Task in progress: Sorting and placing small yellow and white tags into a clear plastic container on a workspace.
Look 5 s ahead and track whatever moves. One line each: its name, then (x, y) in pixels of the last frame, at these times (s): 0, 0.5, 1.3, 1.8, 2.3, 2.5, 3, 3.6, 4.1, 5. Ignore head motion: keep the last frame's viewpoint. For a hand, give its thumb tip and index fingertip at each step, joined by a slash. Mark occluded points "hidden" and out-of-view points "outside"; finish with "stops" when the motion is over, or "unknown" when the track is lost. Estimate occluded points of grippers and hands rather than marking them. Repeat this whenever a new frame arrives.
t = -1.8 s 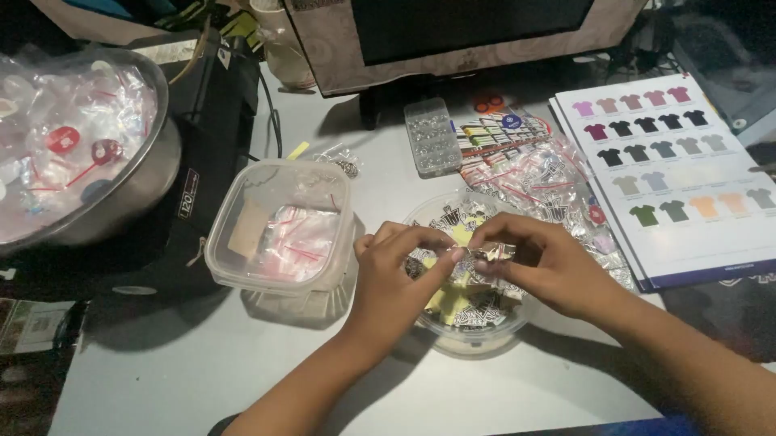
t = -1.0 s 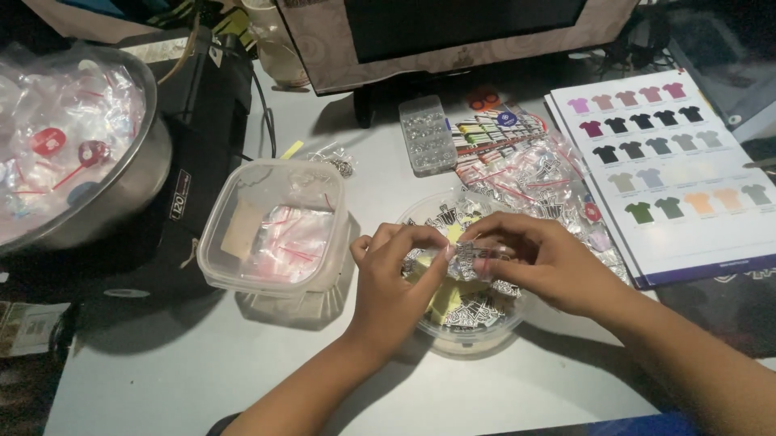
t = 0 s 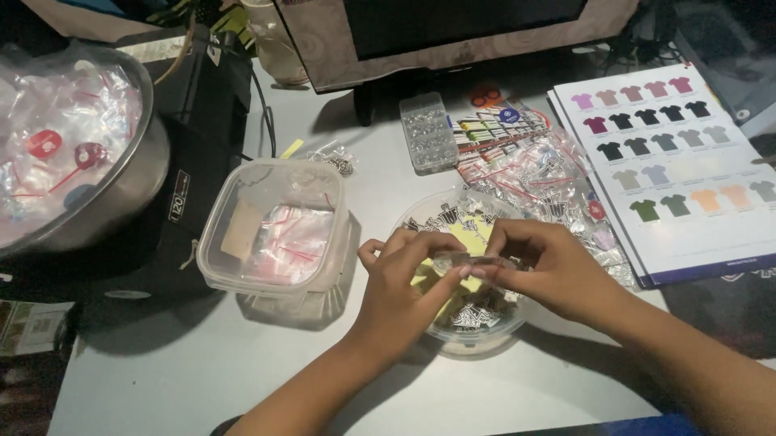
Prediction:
small clear zip bag with red seal: (466, 264) (465, 260) (451, 250) (462, 260) (449, 248) (441, 245) (441, 250) (454, 257) (455, 257) (479, 273)
black and white logo sticker: hidden hidden hidden hidden hidden (498, 267) (499, 224) (476, 247) (473, 252) (489, 264)
left hand: (469, 272)/(460, 250) (466, 267)/(453, 246) (456, 259)/(434, 227) (484, 279)/(465, 226) (472, 269)/(461, 220) (462, 265)/(449, 218) (457, 268)/(452, 224) (467, 278)/(467, 234) (469, 276)/(464, 231) (482, 283)/(481, 251)
right hand: (479, 279)/(484, 271) (484, 269)/(486, 256) (488, 252)/(483, 245) (473, 266)/(479, 247) (496, 302)/(505, 280) (490, 278)/(503, 271) (496, 247)/(495, 200) (481, 257)/(482, 224) (479, 257)/(478, 233) (479, 257)/(463, 244)

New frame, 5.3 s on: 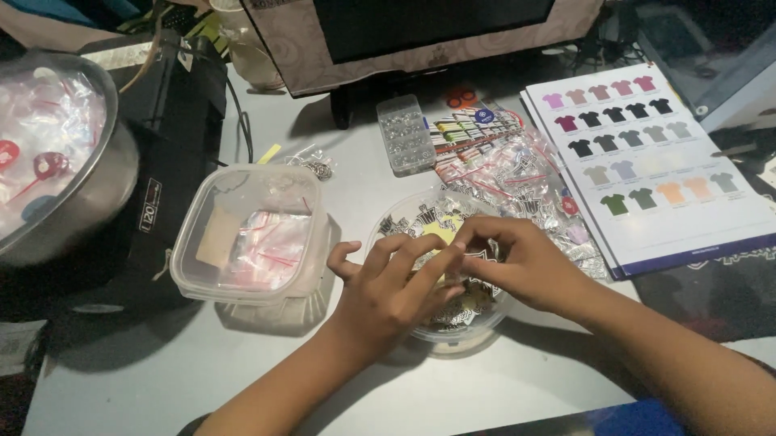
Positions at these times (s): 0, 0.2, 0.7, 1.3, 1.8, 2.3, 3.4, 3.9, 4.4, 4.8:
small clear zip bag with red seal: (453, 271) (448, 266) (461, 275) (430, 256) (441, 264) (454, 276) (449, 270) (453, 273) (447, 278) (445, 275)
left hand: (456, 282)/(456, 246) (460, 280)/(450, 236) (458, 279)/(463, 251) (443, 268)/(430, 228) (434, 272)/(425, 251) (446, 285)/(442, 262) (433, 268)/(433, 259) stops
right hand: (451, 266)/(449, 259) (451, 264)/(453, 255) (455, 263)/(442, 248) (456, 263)/(455, 254) (453, 266)/(458, 261) (452, 270)/(458, 267) (453, 275)/(444, 262) (451, 274)/(445, 267) (447, 272)/(453, 276) (449, 264)/(444, 268)

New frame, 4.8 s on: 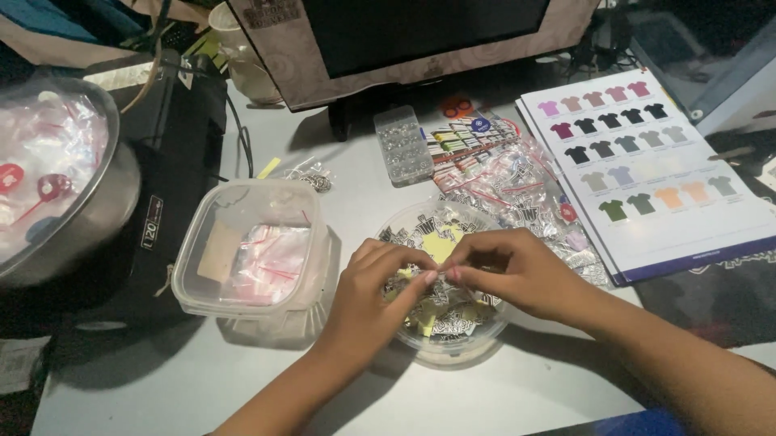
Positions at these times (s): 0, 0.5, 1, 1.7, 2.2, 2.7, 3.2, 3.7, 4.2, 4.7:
small clear zip bag with red seal: (444, 287) (442, 291) (438, 285) (439, 281) (433, 287) (431, 285) (453, 274) (441, 277) (415, 270) (420, 275)
left hand: (434, 276)/(433, 270) (436, 278)/(433, 270) (430, 275)/(428, 257) (418, 268)/(424, 245) (420, 269)/(422, 241) (416, 263)/(419, 244) (466, 297)/(449, 255) (465, 297)/(439, 255) (434, 280)/(421, 248) (440, 289)/(426, 250)
right hand: (448, 276)/(443, 280) (448, 281)/(452, 280) (450, 278)/(458, 286) (459, 265)/(448, 255) (452, 280)/(445, 271) (450, 279)/(443, 275) (453, 280)/(442, 252) (449, 277)/(435, 254) (463, 271)/(474, 244) (469, 249)/(473, 248)

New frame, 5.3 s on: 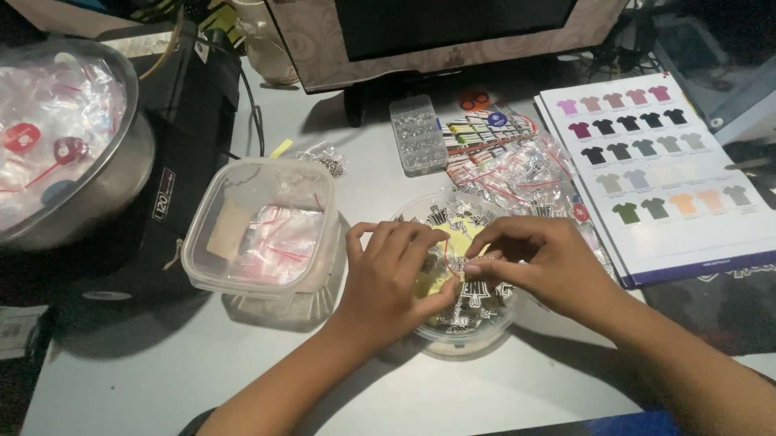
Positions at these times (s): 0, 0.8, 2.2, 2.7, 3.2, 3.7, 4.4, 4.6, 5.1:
small clear zip bag with red seal: (438, 264) (442, 262) (462, 270) (465, 277) (465, 276) (464, 270) (456, 266) (455, 269) (449, 256)
black and white logo sticker: (470, 263) (487, 253) (476, 259) hidden hidden hidden hidden hidden hidden
left hand: (451, 276)/(445, 238) (455, 275)/(447, 237) (460, 278)/(463, 250) (469, 272)/(461, 251) (481, 280)/(460, 250) (450, 268)/(452, 262) (448, 263)/(451, 242) (446, 267)/(452, 245) (444, 264)/(445, 232)
right hand: (466, 275)/(467, 254) (472, 265)/(471, 220) (467, 262)/(468, 259) (467, 271)/(465, 263) (464, 268)/(464, 273) (464, 269)/(474, 270) (470, 273)/(463, 262) (469, 275)/(460, 259) (476, 272)/(473, 266)

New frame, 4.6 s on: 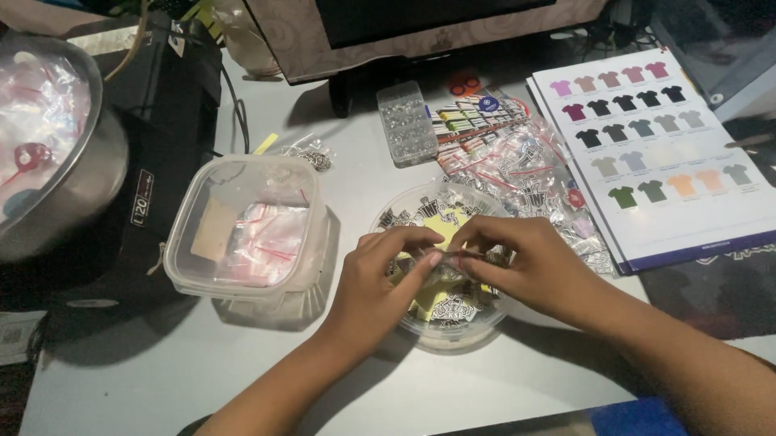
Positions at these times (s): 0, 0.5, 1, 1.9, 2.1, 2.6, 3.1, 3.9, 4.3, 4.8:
left hand: (434, 261)/(439, 238) (432, 258)/(432, 226) (442, 270)/(438, 243) (447, 270)/(440, 225) (433, 258)/(443, 223) (426, 252)/(437, 215) (432, 260)/(442, 220) (428, 255)/(433, 251) (439, 270)/(438, 243) (435, 269)/(442, 237)
right hand: (459, 269)/(449, 252) (466, 265)/(463, 259) (464, 271)/(471, 264) (458, 267)/(483, 269) (458, 257)/(475, 256) (456, 262)/(461, 255) (452, 258)/(459, 250) (458, 272)/(460, 254) (452, 265)/(474, 260) (455, 264)/(468, 263)

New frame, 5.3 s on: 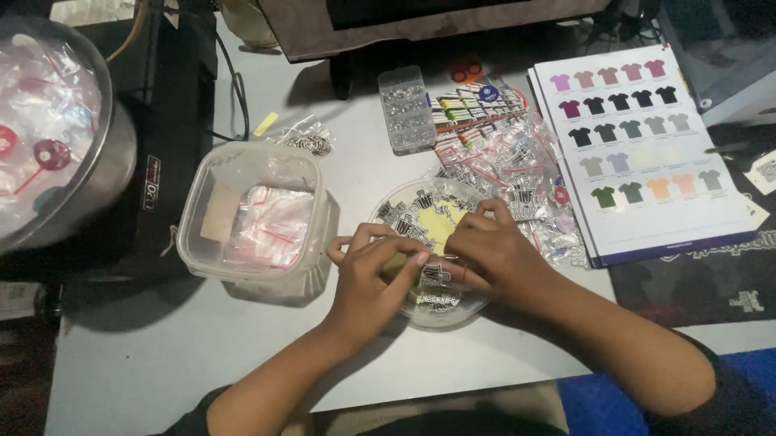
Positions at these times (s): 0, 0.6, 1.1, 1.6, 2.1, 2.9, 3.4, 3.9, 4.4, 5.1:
small clear zip bag with red seal: (438, 270) (433, 247) (438, 251) (443, 258) (446, 254) (446, 264) (439, 276) (440, 272) (440, 263) (448, 266)
left hand: (424, 258)/(424, 254) (416, 253)/(415, 226) (421, 253)/(418, 236) (422, 262)/(427, 241) (422, 267)/(422, 248) (450, 290)/(445, 240) (430, 263)/(429, 257) (428, 261)/(411, 233) (423, 255)/(413, 227) (430, 262)/(413, 229)
right hand: (436, 265)/(450, 260) (453, 255)/(454, 248) (449, 259)/(453, 246) (451, 268)/(449, 252) (449, 263)/(456, 246) (459, 272)/(468, 265) (446, 284)/(452, 271) (443, 279)/(437, 261) (453, 261)/(453, 258) (454, 265)/(456, 259)

